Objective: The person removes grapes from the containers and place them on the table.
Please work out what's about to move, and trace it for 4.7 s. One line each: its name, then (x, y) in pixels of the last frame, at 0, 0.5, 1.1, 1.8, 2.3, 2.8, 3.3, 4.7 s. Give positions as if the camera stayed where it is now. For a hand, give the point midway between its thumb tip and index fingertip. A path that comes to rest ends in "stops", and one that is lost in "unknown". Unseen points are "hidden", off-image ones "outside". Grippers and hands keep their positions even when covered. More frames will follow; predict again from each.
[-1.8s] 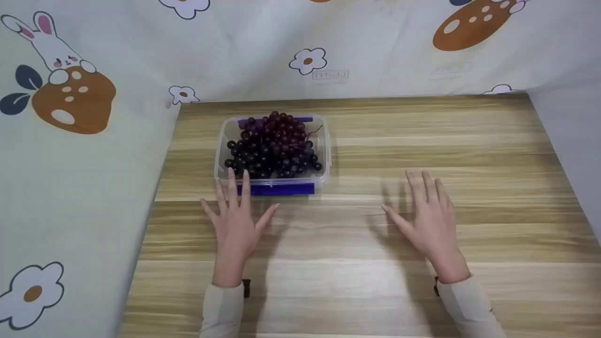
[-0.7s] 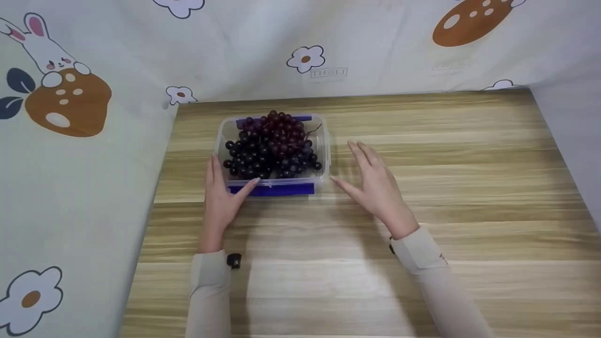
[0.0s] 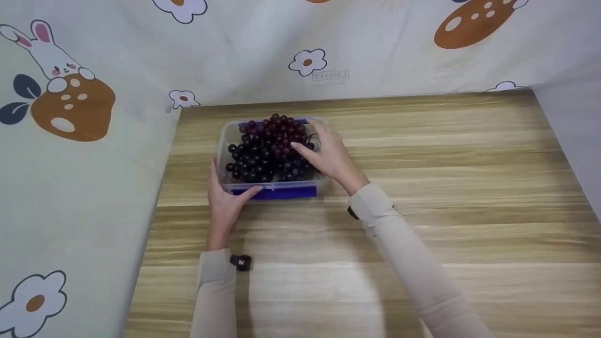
red grape bunch: (283, 134) (284, 133) (284, 135) (281, 137) (283, 136) (286, 134) (293, 128) (340, 113)
right hand: (296, 133) (286, 128) (282, 130) (277, 134) (278, 132) (282, 129) (289, 121) (337, 107)

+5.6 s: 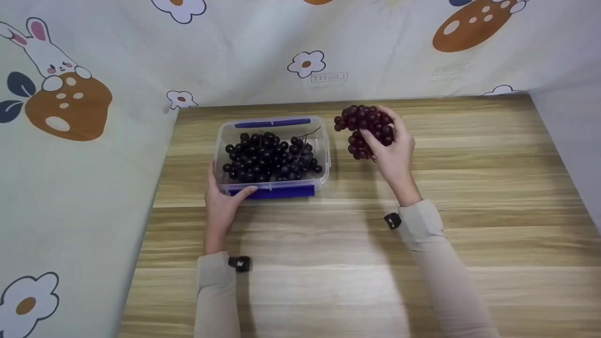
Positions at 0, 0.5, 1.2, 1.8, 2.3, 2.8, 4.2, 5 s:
red grape bunch: (366, 128) (369, 142) (372, 150) (378, 154) stops
right hand: (366, 122) (368, 137) (373, 146) (381, 150) (386, 150) (385, 147) (337, 141) (308, 142)

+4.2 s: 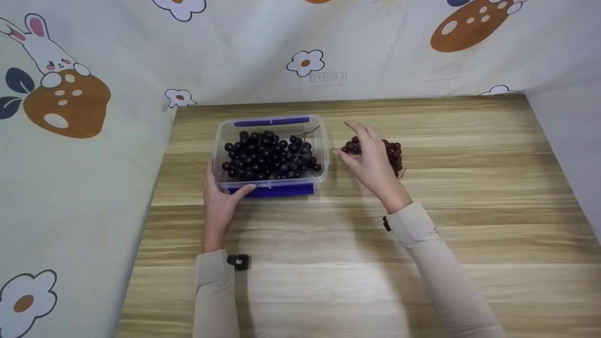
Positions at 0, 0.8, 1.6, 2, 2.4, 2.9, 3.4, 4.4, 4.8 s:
right hand: (336, 139) (307, 141) (291, 150) (283, 152) (279, 155) (276, 159) (273, 159) (277, 157) (279, 157)

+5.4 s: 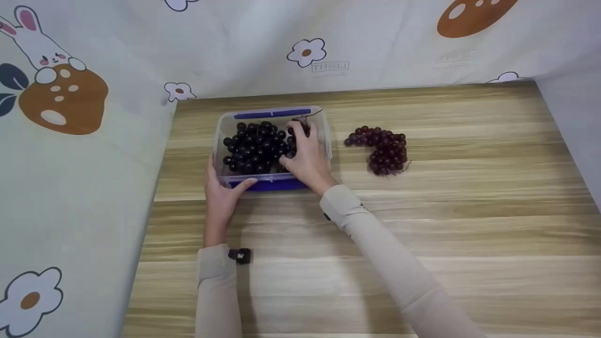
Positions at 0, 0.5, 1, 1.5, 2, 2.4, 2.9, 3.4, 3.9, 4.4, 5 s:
dark purple grape bunch with long stem: (297, 144) (298, 140) (302, 137) (302, 138) (304, 143) (305, 142) (304, 141) (308, 136) (317, 135) (337, 134) (361, 135)
right hand: (281, 142) (284, 134) (289, 125) (292, 118) (300, 121) (303, 120) (301, 116) (312, 108) (321, 106) (338, 102) (358, 103)

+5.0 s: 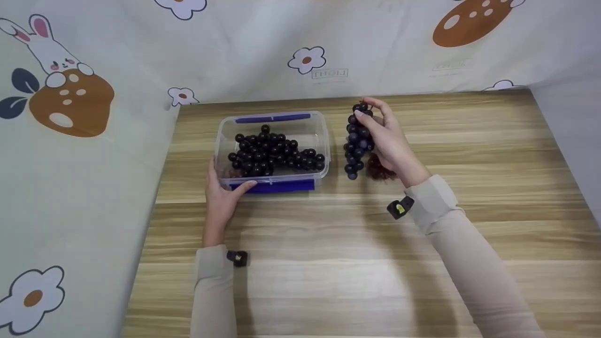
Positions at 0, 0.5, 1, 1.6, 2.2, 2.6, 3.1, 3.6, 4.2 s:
dark purple grape bunch with long stem: (359, 140) (379, 139) (404, 138) (432, 139) (446, 141) (452, 143) (449, 147) (449, 154) (444, 156)
right hand: (356, 109) (374, 106) (401, 105) (429, 106) (441, 110) (447, 113) (446, 118) (432, 134) (425, 139)

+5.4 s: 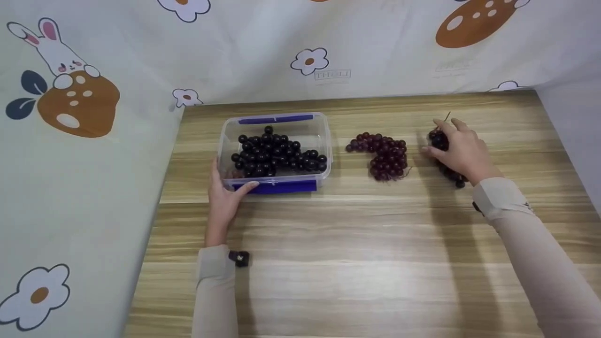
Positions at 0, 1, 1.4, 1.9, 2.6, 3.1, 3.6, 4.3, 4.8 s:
right hand: (425, 136) (380, 125) (358, 122) (331, 122) (296, 128) (273, 141) (266, 152) stops

